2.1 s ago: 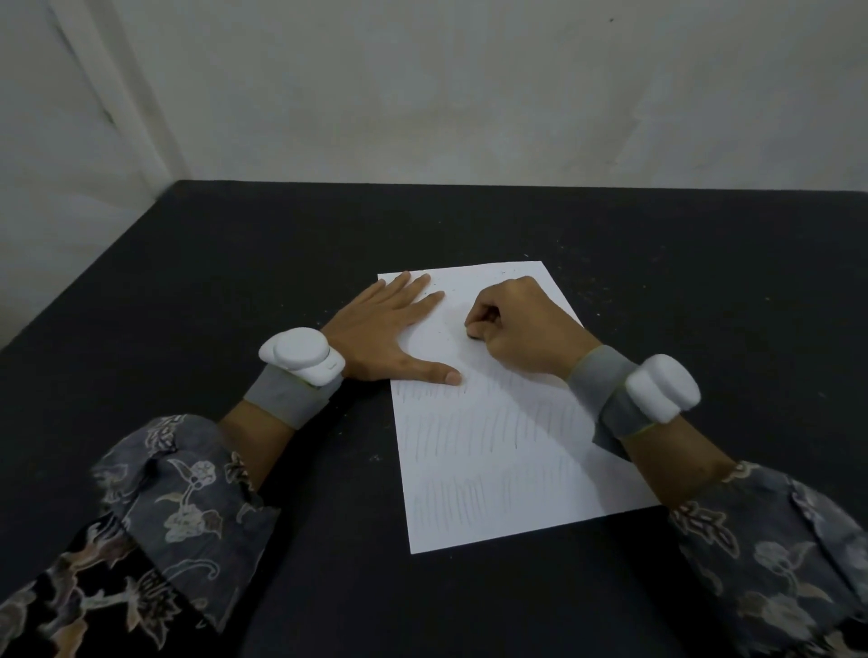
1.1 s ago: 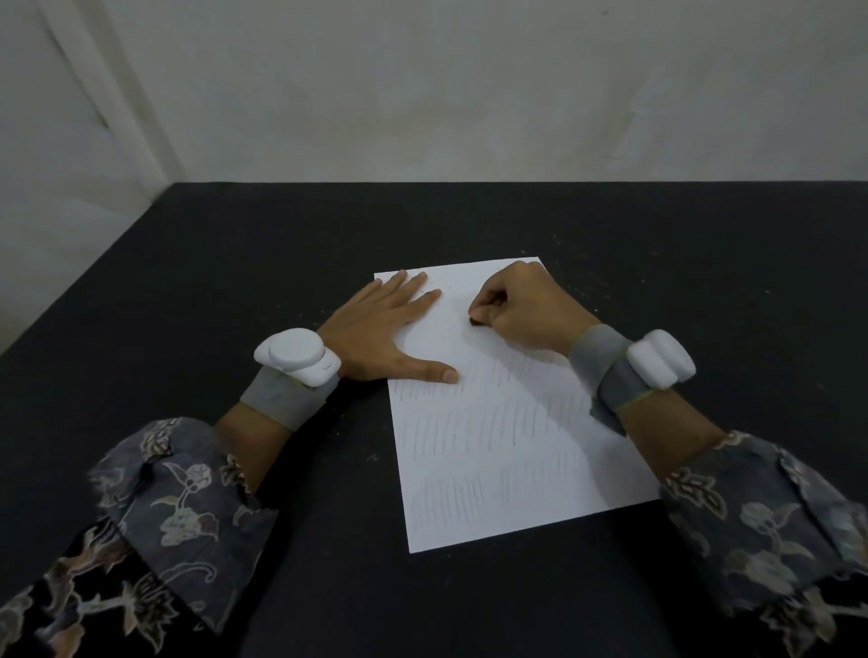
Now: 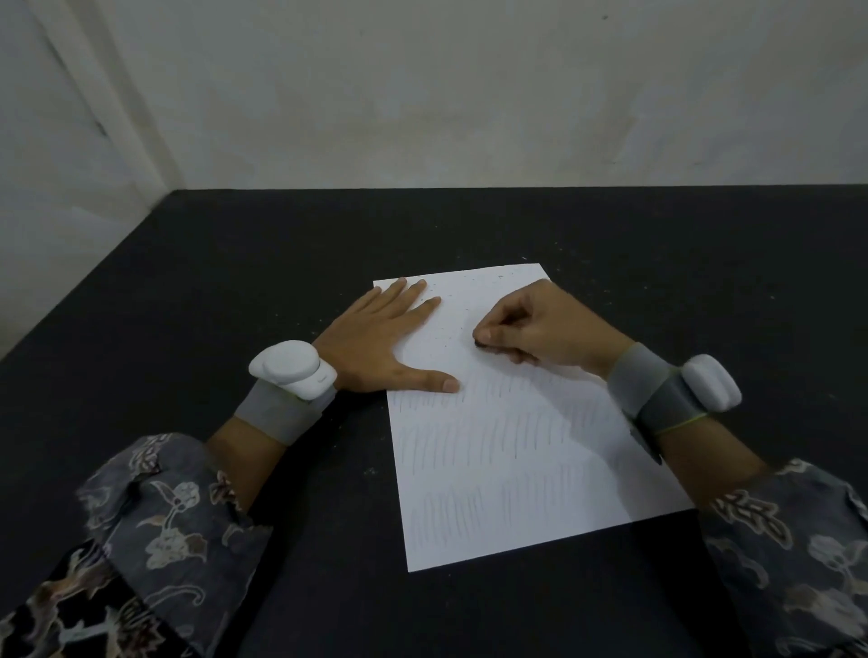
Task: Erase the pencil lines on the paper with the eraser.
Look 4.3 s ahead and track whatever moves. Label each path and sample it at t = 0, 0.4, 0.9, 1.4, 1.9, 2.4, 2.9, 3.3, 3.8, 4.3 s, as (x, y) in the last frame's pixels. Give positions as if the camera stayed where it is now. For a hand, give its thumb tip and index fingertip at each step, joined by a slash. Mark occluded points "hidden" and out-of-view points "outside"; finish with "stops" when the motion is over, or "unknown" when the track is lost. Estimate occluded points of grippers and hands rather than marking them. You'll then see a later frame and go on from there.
small black eraser: (479, 342) (472, 357) (481, 329) (484, 323) (476, 341) (477, 317) (486, 315) (521, 280) (497, 287) (491, 327)
white paper sheet with pencil lines: (494, 392) (494, 392) (494, 392) (494, 392) (494, 392) (494, 392) (494, 392) (486, 388) (472, 380) (477, 396)
left hand: (454, 380)/(440, 289) (455, 383)/(441, 290) (456, 383)/(442, 290) (455, 386)/(441, 290) (455, 386)/(440, 290) (453, 383)/(440, 289) (452, 386)/(441, 291) (456, 369)/(439, 294) (491, 365)/(462, 294) (490, 377)/(466, 303)
right hand: (479, 336)/(476, 340) (477, 345)/(466, 348) (487, 317)/(478, 317) (488, 312)/(479, 313) (485, 327)/(475, 332) (481, 313)/(462, 326) (492, 303)/(467, 317) (530, 276)/(509, 283) (508, 280)/(490, 286) (492, 316)/(484, 315)

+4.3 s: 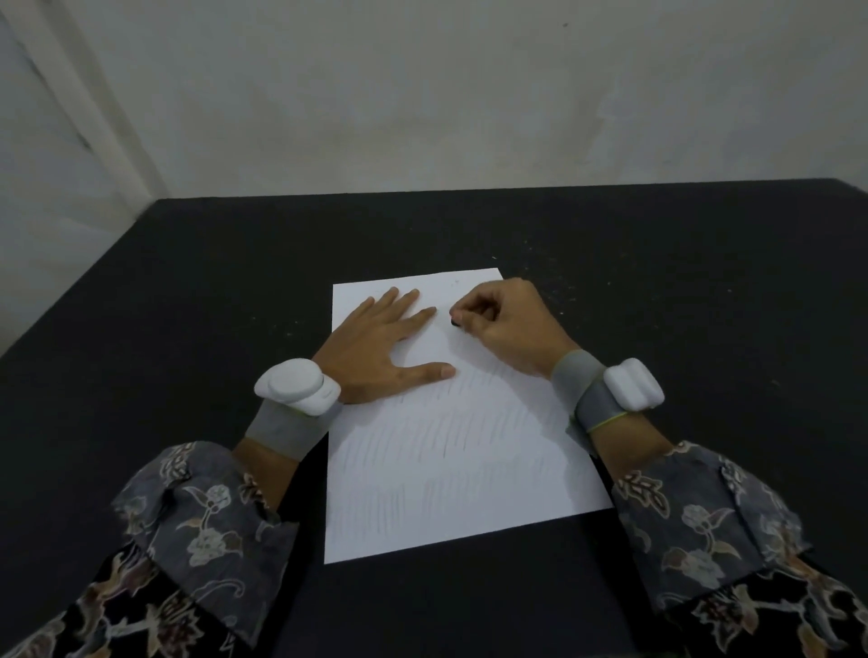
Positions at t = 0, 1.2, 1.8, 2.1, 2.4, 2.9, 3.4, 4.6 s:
small black eraser: (456, 322) (444, 337) (458, 317) (451, 326) (443, 353) (458, 327) (459, 324) (473, 312)
right hand: (456, 311)/(449, 311) (444, 326)/(440, 329) (460, 306)/(455, 309) (451, 316)/(447, 316) (441, 344)/(437, 344) (457, 315)/(453, 317) (460, 313)/(455, 316) (473, 302)/(472, 303)

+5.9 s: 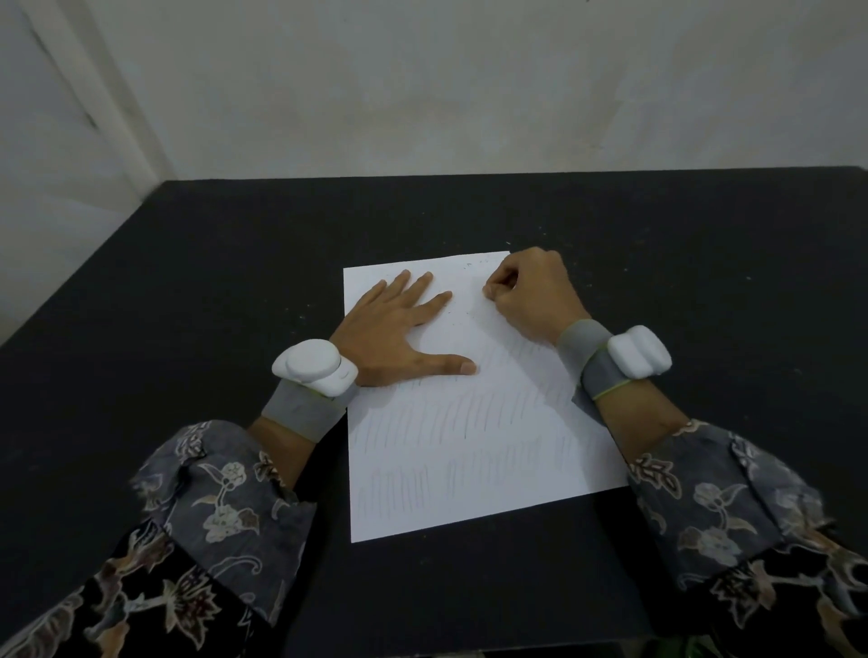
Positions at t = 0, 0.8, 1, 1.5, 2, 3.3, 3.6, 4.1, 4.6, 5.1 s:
small black eraser: (490, 296) (478, 276) (486, 291) (472, 320) (484, 302) (492, 266) (473, 290) (460, 332) (466, 321) (456, 351)
white paper sheet with pencil lines: (456, 372) (456, 372) (456, 372) (456, 372) (456, 372) (456, 376) (437, 397) stops
left hand: (467, 361)/(450, 284) (467, 361)/(450, 284) (467, 362)/(450, 283) (471, 364)/(452, 285) (469, 363)/(450, 285) (475, 351)/(461, 291) (483, 362)/(475, 295) (478, 381)/(459, 288) stops
right hand: (489, 286)/(488, 288) (484, 270)/(470, 274) (488, 286)/(483, 288) (472, 306)/(470, 303) (485, 289)/(482, 289) (497, 262)/(485, 269) (479, 285)/(468, 294) (459, 321)/(452, 318) (465, 310)/(459, 309) (456, 343)/(451, 341)

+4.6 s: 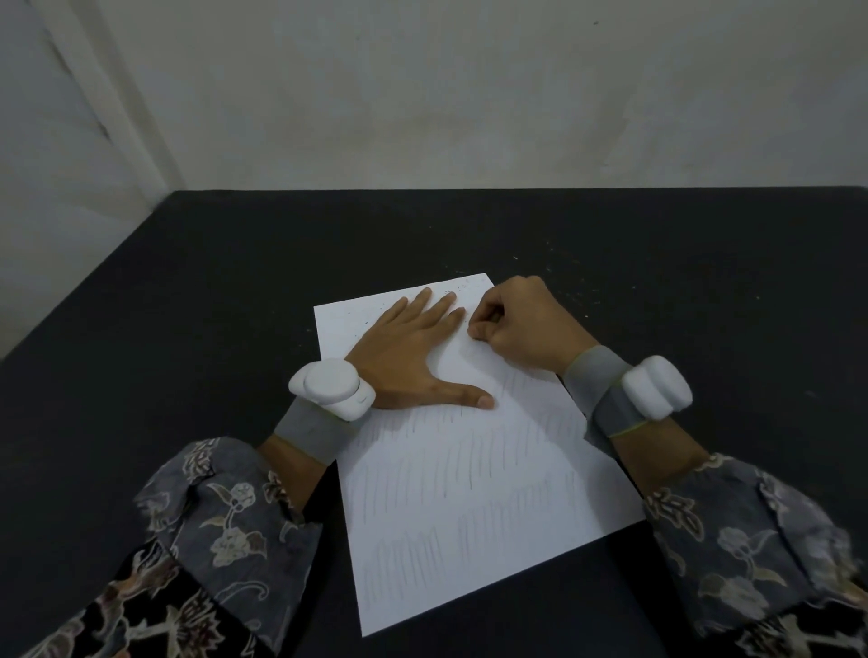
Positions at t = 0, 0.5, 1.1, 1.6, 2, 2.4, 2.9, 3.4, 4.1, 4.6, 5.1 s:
small black eraser: (473, 336) (464, 367) (484, 328) (482, 336) (485, 325) (474, 344) (462, 359) (485, 350) (490, 328) (488, 343) (496, 324)
right hand: (473, 326)/(467, 325) (464, 359)/(459, 357) (484, 319)/(480, 319) (483, 327)/(477, 327) (488, 315)/(483, 316) (473, 332)/(468, 333) (461, 350)/(455, 350) (484, 344)/(478, 344) (494, 320)/(488, 320) (488, 333)/(483, 330) (495, 315)/(492, 313)

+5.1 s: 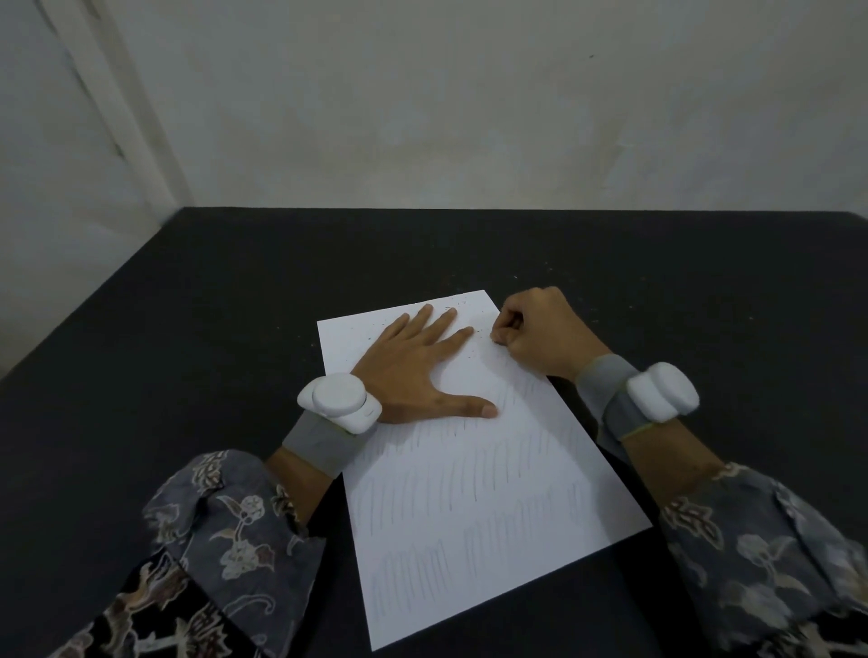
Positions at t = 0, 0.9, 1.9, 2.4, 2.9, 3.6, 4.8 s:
small black eraser: (496, 341) (494, 319) (498, 360) (504, 338) (497, 360) (503, 342) (513, 340)
right hand: (496, 332)/(492, 330) (497, 314)/(494, 317) (497, 352)/(490, 349) (504, 328)/(499, 328) (497, 351)/(490, 348) (506, 334)/(501, 336) (518, 331)/(511, 334)

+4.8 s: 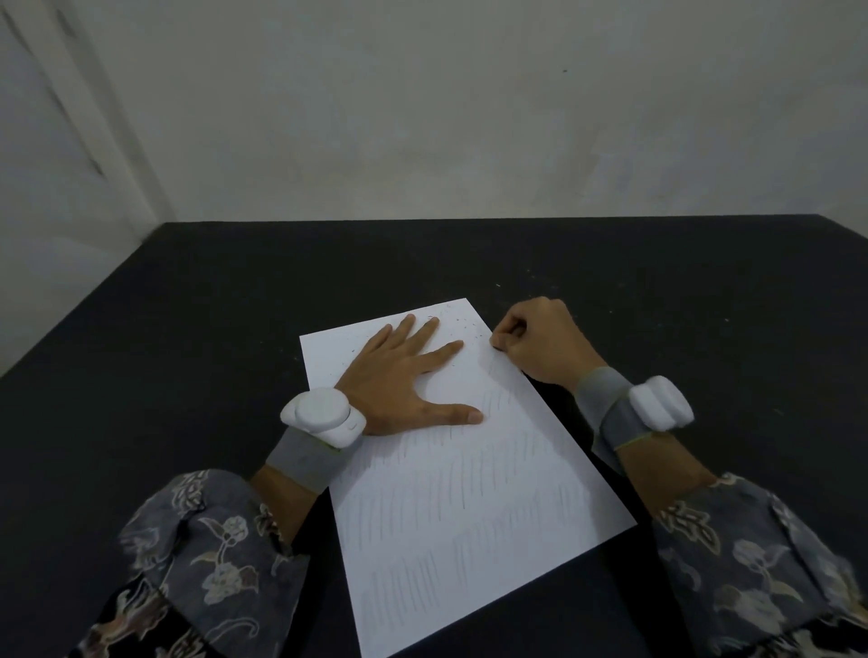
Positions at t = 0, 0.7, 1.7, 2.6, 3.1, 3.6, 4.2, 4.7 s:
small black eraser: (496, 347) (496, 350) (493, 372) (491, 353) (490, 376) (492, 353) (488, 378) (485, 335)
left hand: (477, 414)/(464, 335) (474, 409)/(460, 332) (475, 410)/(463, 335) (479, 410)/(461, 333) (475, 410)/(462, 335) (478, 411)/(461, 334) (476, 410)/(462, 334) (439, 332)/(437, 328)
right hand: (502, 339)/(495, 342) (498, 344)/(493, 344) (494, 363)/(487, 363) (491, 345)/(486, 343) (489, 367)/(485, 367) (493, 346)/(489, 346) (486, 367)/(481, 366) (492, 331)/(484, 336)

